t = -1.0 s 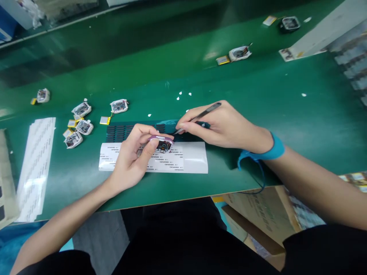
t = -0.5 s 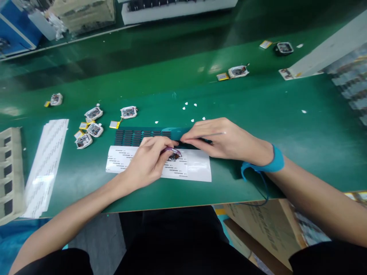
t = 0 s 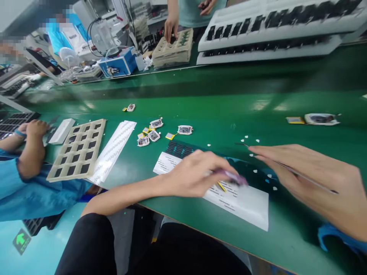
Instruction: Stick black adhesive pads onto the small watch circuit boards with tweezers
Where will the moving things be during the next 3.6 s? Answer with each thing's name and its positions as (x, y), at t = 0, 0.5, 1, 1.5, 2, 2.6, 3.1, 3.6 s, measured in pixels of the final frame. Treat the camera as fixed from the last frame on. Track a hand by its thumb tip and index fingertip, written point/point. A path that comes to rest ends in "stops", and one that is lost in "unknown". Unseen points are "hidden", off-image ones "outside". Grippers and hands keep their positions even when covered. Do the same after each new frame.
pink watch case with circuit board and battery: (232, 178) (209, 145) (210, 154) (212, 160) (215, 163) (214, 166) (217, 162) (215, 151)
metal tweezers: (287, 167) (277, 195) (255, 209) (251, 215) (260, 218) (258, 223) (288, 215) (296, 203)
left hand: (224, 167)/(227, 167) (210, 144)/(201, 145) (214, 158)/(198, 160) (213, 164)/(198, 166) (214, 168)/(200, 169) (214, 170)/(198, 171) (219, 169)/(202, 165) (223, 162)/(203, 156)
right hand: (259, 157)/(250, 147) (253, 173)/(240, 162) (240, 183)/(219, 180) (232, 188)/(221, 184) (237, 191)/(221, 188) (232, 195)/(221, 193) (238, 185)/(227, 182) (245, 177)/(232, 173)

